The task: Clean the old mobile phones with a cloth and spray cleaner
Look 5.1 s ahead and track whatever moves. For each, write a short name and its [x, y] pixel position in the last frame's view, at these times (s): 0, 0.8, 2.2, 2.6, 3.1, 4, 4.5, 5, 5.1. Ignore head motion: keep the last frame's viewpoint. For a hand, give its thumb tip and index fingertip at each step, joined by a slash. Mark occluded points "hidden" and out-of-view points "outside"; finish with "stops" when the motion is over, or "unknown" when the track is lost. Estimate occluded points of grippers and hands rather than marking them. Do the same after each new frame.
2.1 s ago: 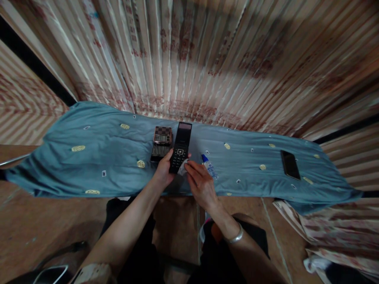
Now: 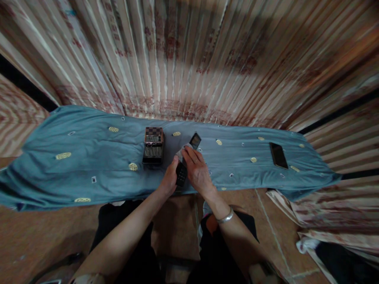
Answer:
black flip phone: [187, 159] [188, 162] [185, 159] [187, 162] [185, 162] [178, 154] [175, 151] [171, 151] [171, 151]
small white cleaning cloth: [182, 151] [194, 140] [187, 146] [195, 139] [198, 143] [182, 150] [178, 157] [172, 172] [172, 172]
left hand: [178, 154]/[186, 156] [181, 158]/[188, 160] [181, 159]/[184, 159] [184, 162]/[186, 162] [177, 161]/[184, 159] [171, 155]/[177, 154] [168, 153]/[174, 151] [161, 149]/[172, 148] [160, 149]/[171, 148]
right hand: [187, 162]/[179, 151] [198, 152]/[193, 137] [191, 156]/[183, 145] [201, 152]/[195, 137] [201, 150]/[199, 137] [186, 161]/[182, 148] [182, 166]/[176, 154] [178, 178]/[170, 167] [178, 177]/[170, 168]

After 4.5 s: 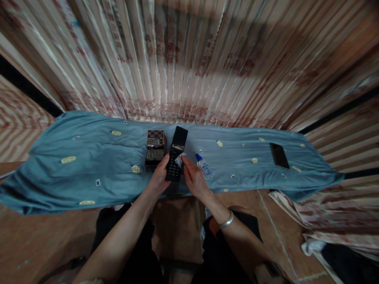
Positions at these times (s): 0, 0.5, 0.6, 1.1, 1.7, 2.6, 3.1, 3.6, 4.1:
black flip phone: [176, 153] [173, 153] [173, 153] [175, 153] [173, 152] [177, 151] [182, 150] [182, 157] [184, 161]
small white cleaning cloth: [180, 159] [174, 173] [174, 174] [173, 172] [172, 170] [176, 158] [177, 154] [181, 149] [186, 146]
left hand: [170, 155]/[175, 153] [164, 152]/[173, 151] [163, 151]/[173, 150] [164, 152]/[178, 154] [157, 147]/[173, 153] [172, 157]/[176, 154] [180, 161]/[180, 156] [180, 164]/[181, 159] [184, 169]/[183, 165]
right hand: [184, 168]/[178, 156] [180, 179]/[172, 168] [180, 179]/[172, 170] [177, 178]/[169, 172] [176, 178]/[166, 171] [178, 167]/[170, 161] [181, 163]/[176, 154] [185, 156]/[178, 148] [191, 150]/[185, 143]

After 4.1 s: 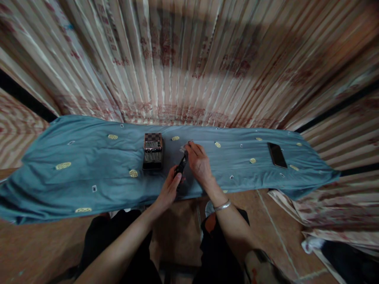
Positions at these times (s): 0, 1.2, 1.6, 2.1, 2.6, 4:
black flip phone: [182, 163] [184, 170] [181, 165] [181, 165] [185, 162] [183, 153]
small white cleaning cloth: [184, 148] [196, 154] [191, 157] [188, 166] [190, 170] [180, 171]
left hand: [182, 172]/[181, 168] [181, 170]/[182, 167] [178, 166]/[181, 164] [177, 165]/[180, 163] [178, 164]/[184, 162] [172, 152]/[187, 151]
right hand: [189, 153]/[183, 146] [196, 146]/[195, 149] [190, 154]/[189, 156] [187, 162]/[187, 162] [191, 165]/[192, 165] [184, 176]/[176, 169]

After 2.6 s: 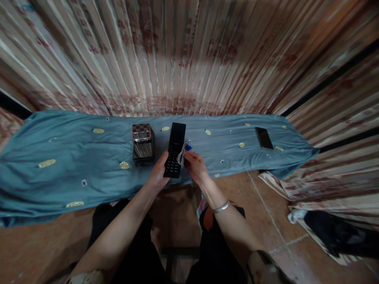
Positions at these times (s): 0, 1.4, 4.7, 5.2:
black flip phone: [175, 150] [172, 142] hidden [182, 153]
small white cleaning cloth: [181, 157] [171, 159] [175, 146] [179, 144]
left hand: [168, 152]/[174, 150] [161, 142]/[176, 140] unknown
right hand: [181, 153]/[182, 153] [174, 163]/[166, 158] [182, 155]/[175, 142] [184, 152]/[178, 141]

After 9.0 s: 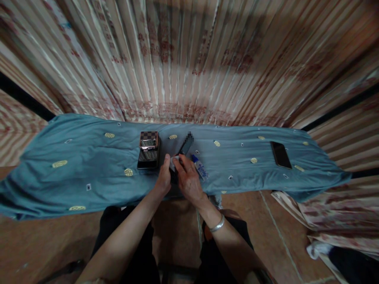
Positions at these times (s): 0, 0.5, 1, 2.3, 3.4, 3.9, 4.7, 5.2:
black flip phone: [181, 155] [171, 151] [171, 152] [170, 151] [173, 154] [179, 157] [172, 155] [168, 153]
small white cleaning cloth: [174, 162] [166, 167] [168, 170] [172, 172] [167, 173] [174, 167] [169, 169] [168, 172]
left hand: [168, 153]/[179, 156] [156, 148]/[171, 153] [159, 150]/[171, 155] [163, 154]/[171, 152] [156, 152]/[174, 155] [167, 152]/[179, 159] [162, 151]/[174, 154] [154, 147]/[170, 153]
right hand: [181, 170]/[172, 159] [169, 180]/[160, 169] [175, 177]/[165, 167] [178, 177]/[173, 164] [172, 180]/[164, 172] [180, 170]/[173, 161] [171, 180]/[165, 167] [172, 178]/[166, 167]

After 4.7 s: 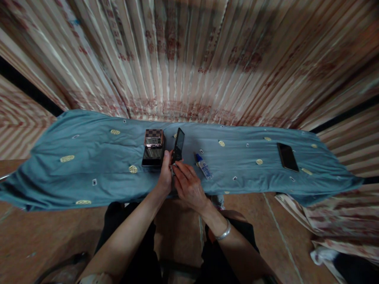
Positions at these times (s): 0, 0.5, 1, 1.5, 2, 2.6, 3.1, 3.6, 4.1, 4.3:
black flip phone: [176, 153] [173, 151] [179, 153] [186, 155] [189, 160] [197, 169] [196, 173] [196, 171] [196, 170] [196, 168]
small white cleaning cloth: [173, 167] [172, 170] [178, 172] [192, 163] [199, 162] [218, 153] [210, 149] [187, 163] [215, 153] [218, 157]
left hand: [167, 148]/[178, 152] [159, 145]/[174, 151] unknown
right hand: [175, 178]/[169, 165] [176, 176]/[170, 166] [182, 171]/[179, 162] [195, 163]/[189, 155] [201, 156]/[198, 156] [218, 148]/[214, 147] [213, 151]/[207, 143] [191, 165]/[184, 158] [218, 151]/[214, 145] [221, 149]/[218, 148]

